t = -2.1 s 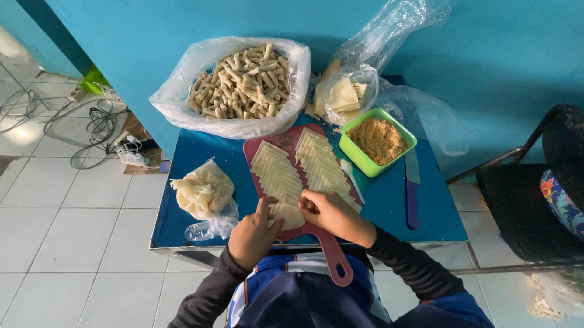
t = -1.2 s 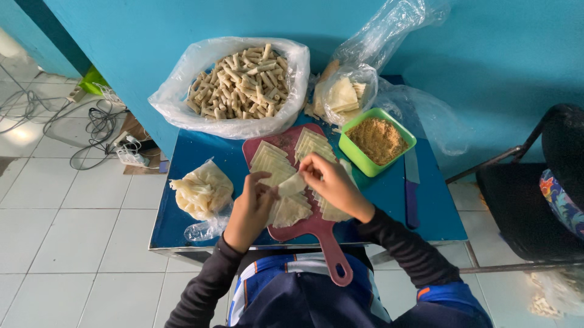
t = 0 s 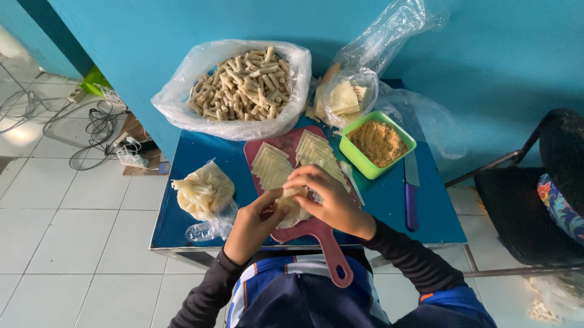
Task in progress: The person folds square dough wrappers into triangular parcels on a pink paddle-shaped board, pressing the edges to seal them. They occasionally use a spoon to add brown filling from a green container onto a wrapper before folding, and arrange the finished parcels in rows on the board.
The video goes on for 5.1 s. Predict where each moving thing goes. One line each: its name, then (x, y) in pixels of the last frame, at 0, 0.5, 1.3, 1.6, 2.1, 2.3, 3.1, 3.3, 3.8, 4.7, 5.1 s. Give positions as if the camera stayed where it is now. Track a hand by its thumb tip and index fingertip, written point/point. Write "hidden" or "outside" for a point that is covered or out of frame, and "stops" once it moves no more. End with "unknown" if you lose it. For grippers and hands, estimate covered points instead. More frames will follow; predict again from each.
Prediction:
thin square dough wrapper: (292, 198) (290, 205) (293, 216) (290, 221) stops
small stack of dough wrappers: hidden hidden hidden hidden hidden hidden (337, 129) (353, 89) stops
thin square dough wrapper: hidden hidden (315, 170) (315, 170) (315, 170) (315, 170) (315, 170) (315, 170) (317, 166) (294, 184) (296, 190)
left hand: (286, 211)/(284, 193) (275, 197)/(283, 197) (284, 222)/(281, 216) (284, 228)/(276, 214) (284, 227)/(281, 220) (280, 233)/(278, 217) (281, 191)/(286, 177) (284, 189)/(289, 177) (277, 191)/(281, 181) (296, 191)/(295, 182) (289, 189)/(287, 183)
right hand: (296, 199)/(286, 187) (299, 206)/(298, 202) (297, 209)/(291, 196) (299, 219)/(288, 189) (297, 217)/(287, 198) (298, 216)/(290, 196) (341, 127)/(340, 116) (347, 89)/(356, 70) (313, 170)/(316, 163) (308, 189)/(300, 176) (305, 193)/(305, 190)

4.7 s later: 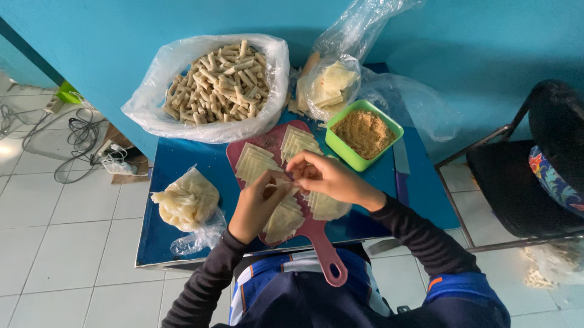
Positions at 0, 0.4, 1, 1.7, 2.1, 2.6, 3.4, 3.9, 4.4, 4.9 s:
thin square dough wrapper: (284, 182) (286, 188) (287, 196) (281, 219) (283, 222) (284, 224) stops
left hand: (287, 188)/(286, 178) (280, 187)/(277, 180) (281, 189)/(279, 178) (275, 225)/(269, 209) (277, 230)/(271, 220) (277, 229)/(273, 222) (272, 229)/(273, 219) (260, 206)/(259, 188) (192, 211)/(179, 218) (192, 201)/(177, 199)
right hand: (298, 185)/(289, 172) (297, 189)/(296, 186) (291, 193)/(289, 189) (289, 220)/(286, 204) (289, 223)/(285, 205) (287, 222)/(286, 208) (290, 221)/(289, 207) (333, 177)/(328, 172) (320, 179)/(319, 176) (362, 180)/(364, 178)

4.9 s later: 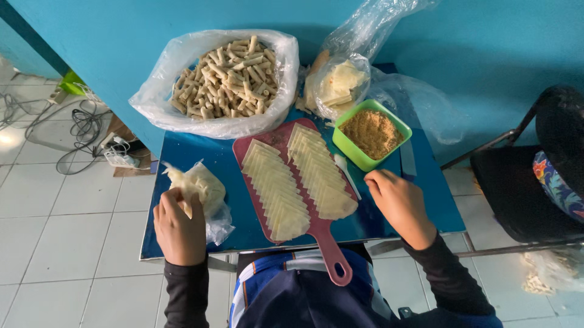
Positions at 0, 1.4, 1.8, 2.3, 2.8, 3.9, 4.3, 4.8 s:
small white plastic spoon: (346, 172) (320, 188) (307, 209) (314, 202) (318, 202) (303, 206) stops
small plastic bag of pale paste: (199, 190) (211, 209) stops
left hand: (196, 196)/(181, 193) (243, 219)/(247, 203) (258, 219)/(256, 205) (264, 223)/(260, 213) (269, 219)/(274, 205) (255, 209)/(254, 200) (255, 208)/(248, 204) (260, 210)/(260, 200)
right hand: (366, 181)/(368, 179) (338, 197)/(337, 188) (326, 214)/(320, 206) (334, 210)/(327, 201) (334, 210)/(329, 202) (325, 213)/(319, 203) stops

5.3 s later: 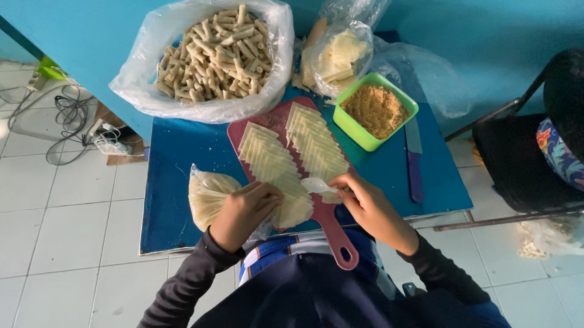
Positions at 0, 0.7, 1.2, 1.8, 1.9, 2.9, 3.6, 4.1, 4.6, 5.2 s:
small white plastic spoon: (321, 187) (314, 183) (299, 188) (290, 182) (290, 182) (290, 180) (292, 180) (291, 179) (292, 174) (296, 177)
small plastic bag of pale paste: (213, 199) (213, 198) (212, 197) (212, 195) (213, 195) (213, 195) (212, 193) (219, 197) (218, 199) (200, 182)
left hand: (278, 202)/(277, 195) (277, 200)/(275, 193) (277, 194)/(277, 191) (274, 190)/(274, 180) (275, 189)/(274, 178) (274, 188)/(272, 177) (270, 186)/(268, 173) (226, 185)/(225, 182) (247, 219)/(207, 200) (206, 200)/(180, 177)
right hand: (340, 195)/(334, 185) (330, 186)/(323, 177) (317, 183)/(306, 180) (306, 175)/(297, 170) (306, 177)/(297, 170) (302, 171)/(293, 170) (306, 175)/(296, 174) (306, 173)/(293, 174) (308, 167)/(298, 164) (311, 175)/(304, 169)

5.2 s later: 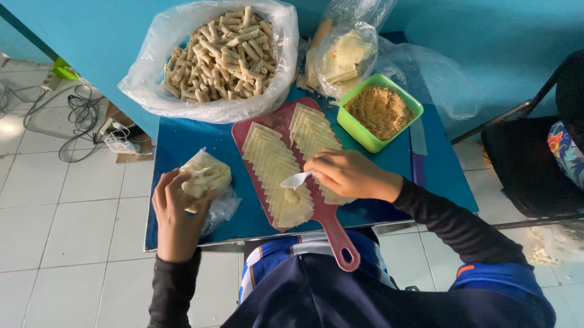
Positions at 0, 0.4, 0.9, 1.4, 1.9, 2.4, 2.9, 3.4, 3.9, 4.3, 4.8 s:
small white plastic spoon: (299, 178) (309, 192) (298, 190) (293, 180) (291, 154) (323, 156) (344, 171) (352, 168) (339, 165) (343, 174) (332, 158)
left hand: (211, 198)/(186, 176) (291, 236)/(295, 217) (298, 235)/(301, 215) (300, 233)/(302, 214) (300, 231)/(301, 213) (304, 233)/(300, 217) (307, 226)/(304, 208) (347, 226)/(335, 195) (348, 222)/(336, 196) stops
right hand: (315, 176)/(308, 170) (334, 182)/(320, 181) (325, 191)/(311, 182) (320, 181)/(310, 172) (310, 159)/(308, 155) (341, 163)/(333, 160) (357, 175)/(352, 169) (371, 168)/(364, 163) (354, 162)/(349, 160) (359, 172)/(352, 168) (353, 159)/(346, 153)

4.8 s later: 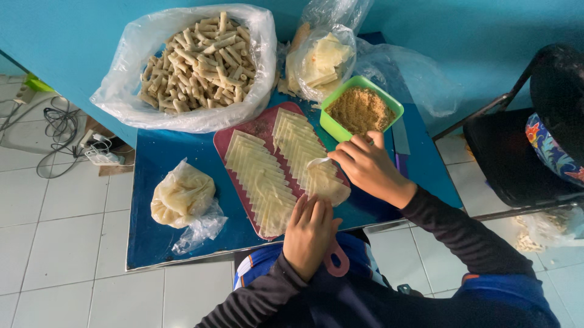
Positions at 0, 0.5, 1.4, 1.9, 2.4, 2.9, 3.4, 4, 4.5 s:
small white plastic spoon: (319, 161) (320, 158) (323, 156) (325, 157) (316, 150) (318, 159) (318, 154) (324, 153) (314, 148)
right hand: (340, 161)/(332, 155) (341, 166)/(329, 158) (342, 155)/(335, 150) (344, 155)/(338, 151) (333, 152)/(327, 147) (332, 157)/(325, 155) (337, 153)/(329, 149) (345, 153)/(336, 148) (330, 146)/(322, 144)

